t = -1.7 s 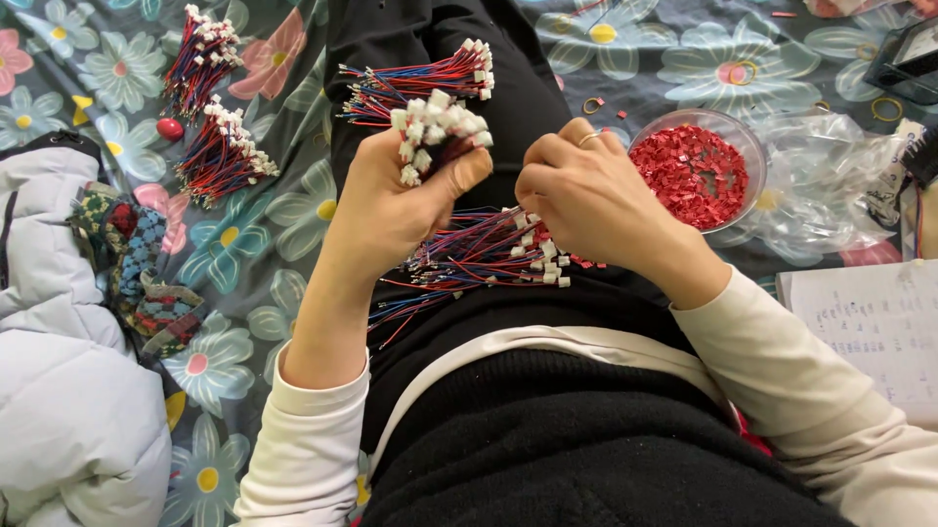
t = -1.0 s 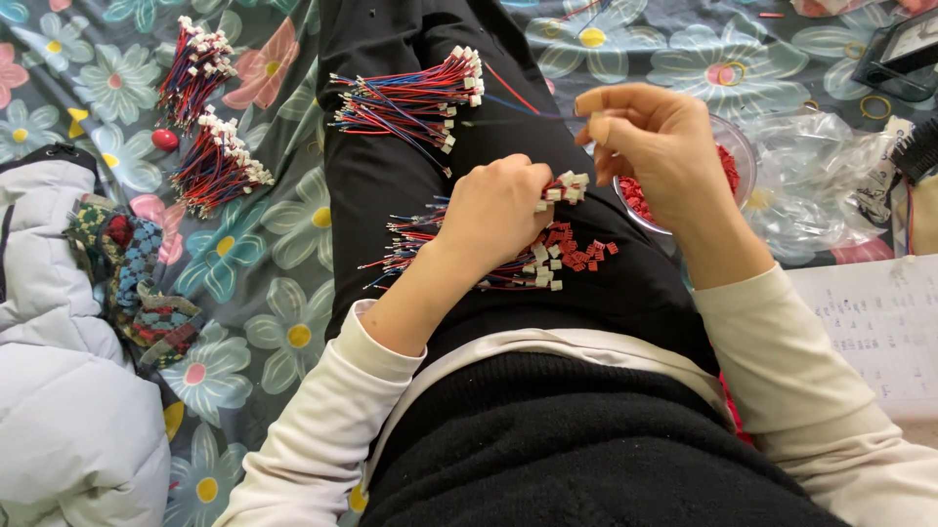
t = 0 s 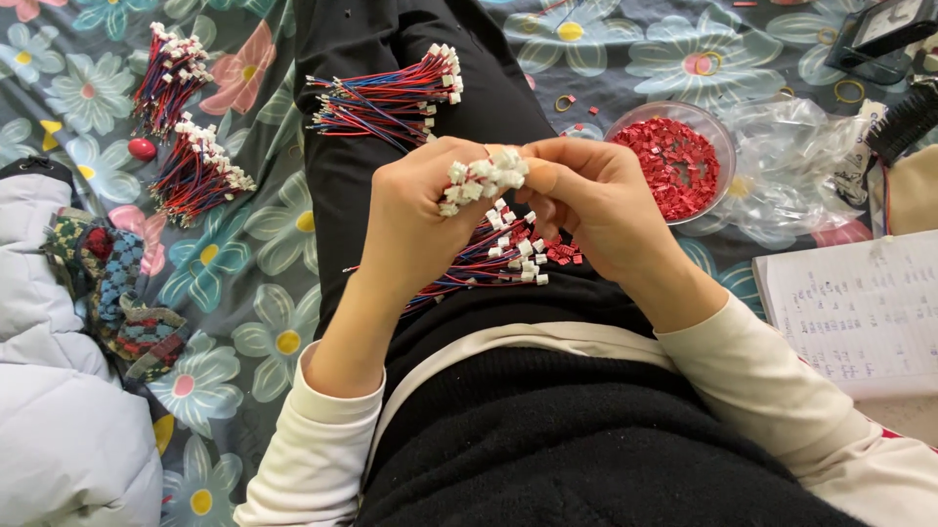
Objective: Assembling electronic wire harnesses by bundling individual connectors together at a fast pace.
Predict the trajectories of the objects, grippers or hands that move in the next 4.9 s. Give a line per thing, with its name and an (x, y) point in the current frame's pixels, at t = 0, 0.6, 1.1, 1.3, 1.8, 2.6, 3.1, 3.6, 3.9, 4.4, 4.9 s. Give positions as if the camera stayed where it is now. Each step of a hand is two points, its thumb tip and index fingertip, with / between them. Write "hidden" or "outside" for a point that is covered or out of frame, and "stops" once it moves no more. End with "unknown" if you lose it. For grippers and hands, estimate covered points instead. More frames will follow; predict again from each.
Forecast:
bunch of wires with white connectors: (482, 180) (467, 199) (461, 203) (463, 201) (392, 164) (552, 165) (538, 160) (527, 141) (524, 176) (497, 201) (481, 203)
left hand: (506, 181)/(508, 172) (498, 202)/(491, 195) (483, 208)/(488, 205) (488, 209)/(485, 200) (447, 177)/(434, 170) (564, 194)/(537, 188) (544, 185)/(528, 177) (552, 169)/(538, 163) (547, 185)/(551, 170) (506, 211)/(508, 186) (498, 207)/(508, 193)
right hand: (526, 170)/(513, 165) (518, 184)/(502, 182) (504, 195)/(495, 198) (503, 189)/(492, 190) (513, 230)/(517, 219) (593, 169)/(584, 175) (589, 164)/(583, 178) (574, 155)/(558, 174) (574, 176)/(555, 173) (533, 186)/(533, 171) (524, 194)/(510, 192)

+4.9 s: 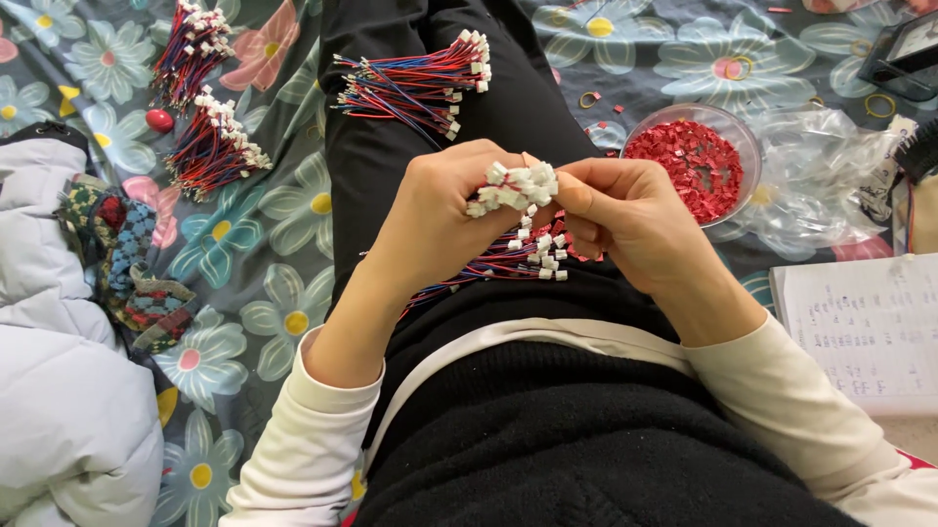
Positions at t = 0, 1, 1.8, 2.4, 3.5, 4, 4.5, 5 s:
bunch of wires with white connectors: (514, 187) (488, 162) (558, 178) (529, 164) (514, 185) (509, 193) (521, 192) (524, 205)
red and blue wire lead with white connector: hidden hidden (538, 229) (550, 207) hidden hidden hidden hidden
left hand: (532, 193)/(544, 179) (500, 184)/(506, 179) (551, 200)/(540, 196) (526, 184)/(540, 165) (532, 205)/(536, 191) (518, 214)/(534, 188) (521, 205)/(530, 186) (527, 208)/(536, 199)
right hand: (556, 182)/(540, 181) (541, 242)/(536, 218) (565, 226)/(552, 217) (564, 190)/(544, 196) (565, 201)/(543, 187) (554, 191)/(545, 197) (549, 197)/(540, 187) (554, 199)/(537, 188)

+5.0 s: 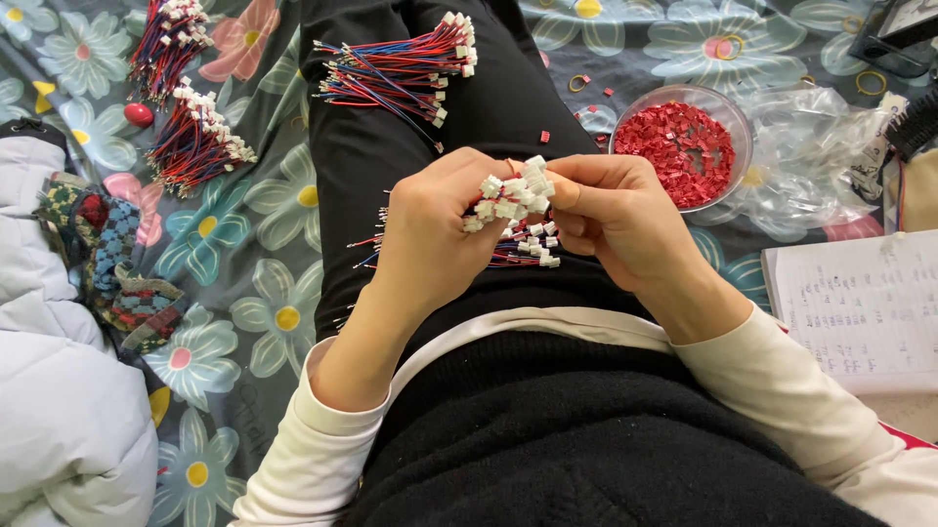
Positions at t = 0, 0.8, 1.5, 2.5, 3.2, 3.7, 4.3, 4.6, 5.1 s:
bunch of wires with white connectors: (510, 195) (444, 152) (476, 66) (573, 114) (526, 156) (515, 165) (414, 104) (410, 90) (526, 160)
left hand: (513, 197)/(523, 188) (480, 171)/(485, 153) (504, 121)/(503, 103) (570, 134)/(554, 138) (528, 174)/(507, 185) (529, 173)/(532, 169) (443, 128)/(449, 144) (458, 107)/(446, 133) (518, 188)/(504, 174)
right hand: (542, 187)/(524, 176) (534, 140)/(520, 138) (561, 211)/(559, 199) (578, 141)/(584, 171) (560, 165)/(566, 139) (556, 166)/(539, 163) (489, 197)/(483, 172) (496, 176)/(506, 180) (611, 123)/(628, 115)

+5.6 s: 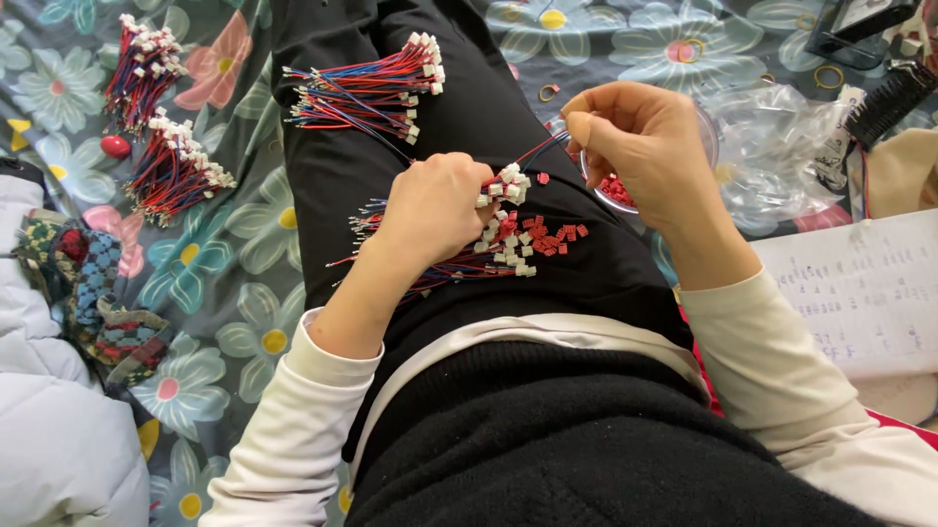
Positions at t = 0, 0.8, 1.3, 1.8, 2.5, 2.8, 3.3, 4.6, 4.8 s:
bunch of wires with white connectors: (503, 187) (475, 149) (458, 166) (468, 174) (460, 184) (457, 184) (463, 190) (368, 133) (362, 122)
left hand: (496, 203)/(478, 197) (492, 160)/(495, 148) (479, 183)/(479, 158) (473, 188)/(484, 153) (470, 189)/(471, 192) (469, 186)/(478, 187) (461, 192)/(468, 197) (416, 144)/(421, 190) (423, 144)/(396, 178)
right hand: (573, 125)/(567, 130) (521, 153)/(510, 155) (509, 169)/(501, 163) (503, 164)/(512, 157) (508, 174)/(508, 192) (505, 178)/(511, 193) (504, 180)/(511, 195) (466, 186)/(472, 189) (465, 181)/(465, 184)

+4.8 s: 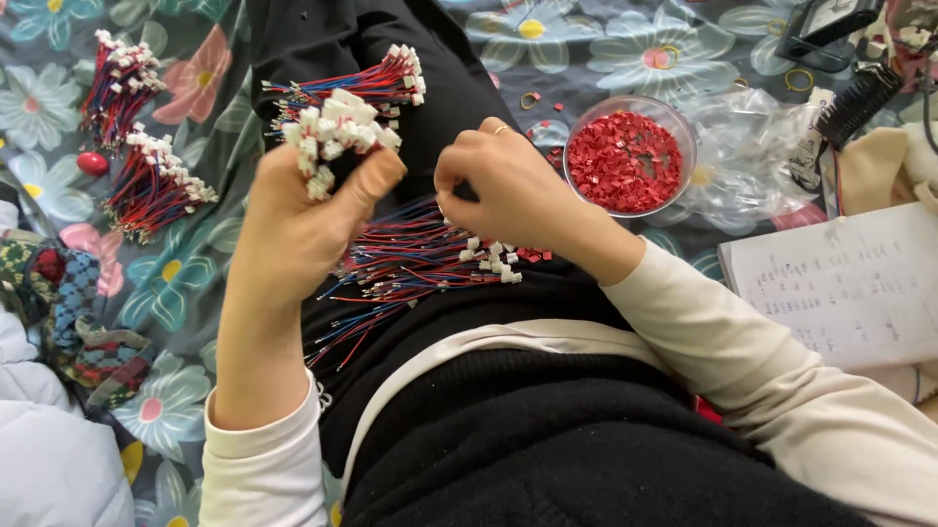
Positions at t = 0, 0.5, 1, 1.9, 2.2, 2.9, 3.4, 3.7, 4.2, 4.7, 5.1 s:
bunch of wires with white connectors: (339, 138) (512, 168) (517, 179) (471, 148) (463, 137) (453, 157) (454, 169) (458, 172) (448, 163) (449, 169) (440, 175)
red and blue wire lead with white connector: hidden (492, 103) (475, 126) (499, 120) hidden hidden hidden hidden hidden hidden hidden
left hand: (400, 158)/(375, 192) (516, 187)/(501, 178) (510, 191)/(492, 185) (496, 163)/(468, 186) (487, 159)/(484, 160) (474, 164)/(482, 155) (473, 179)/(470, 162) (473, 183)/(472, 158) (470, 169)/(472, 173) (467, 170)/(466, 177) (468, 187)/(464, 185)
right hand: (447, 192)/(447, 195) (555, 92)/(563, 94) (523, 125)/(533, 110) (519, 119)/(507, 109) (510, 140)/(505, 134) (497, 152)/(479, 147) (492, 159)/(494, 144) (496, 161)/(494, 177) (499, 158)/(502, 175) (494, 162)/(497, 176) (487, 168)/(483, 179)

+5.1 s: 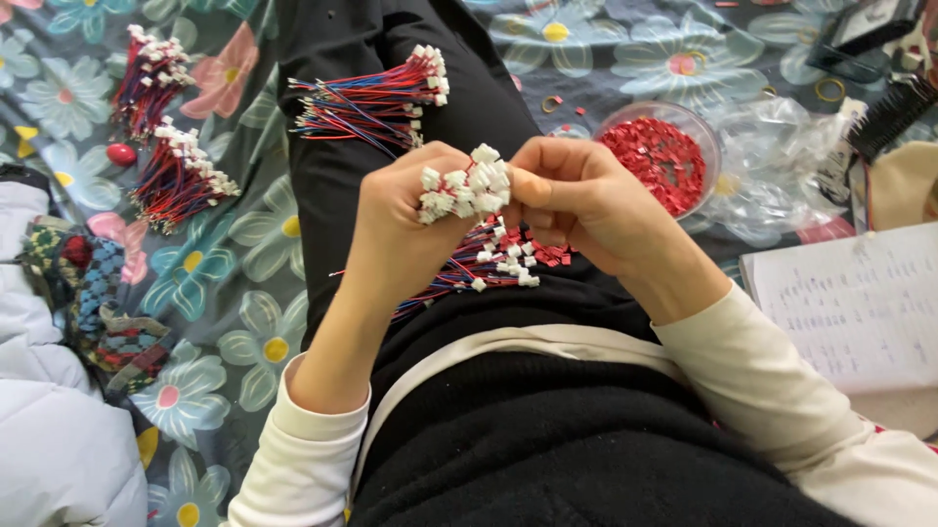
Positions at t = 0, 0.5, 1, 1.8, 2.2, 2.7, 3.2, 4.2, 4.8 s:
bunch of wires with white connectors: (465, 184) (442, 181) (321, 136) (501, 183) (518, 194) (495, 149) stops
left hand: (492, 197)/(488, 195) (472, 211)/(469, 204) (380, 157)/(387, 140) (501, 203)/(483, 201) (501, 215)/(499, 199) (506, 172)/(482, 181) (509, 154)/(513, 148) (513, 165)/(509, 144) (532, 170)/(514, 129)
right hand: (511, 178)/(506, 189) (501, 180)/(496, 192) (438, 197)/(414, 206) (566, 93)/(566, 75) (562, 90)/(561, 76) (585, 121)/(554, 108) (531, 136)/(524, 148) (535, 147)/(531, 158) (540, 157)/(530, 165)

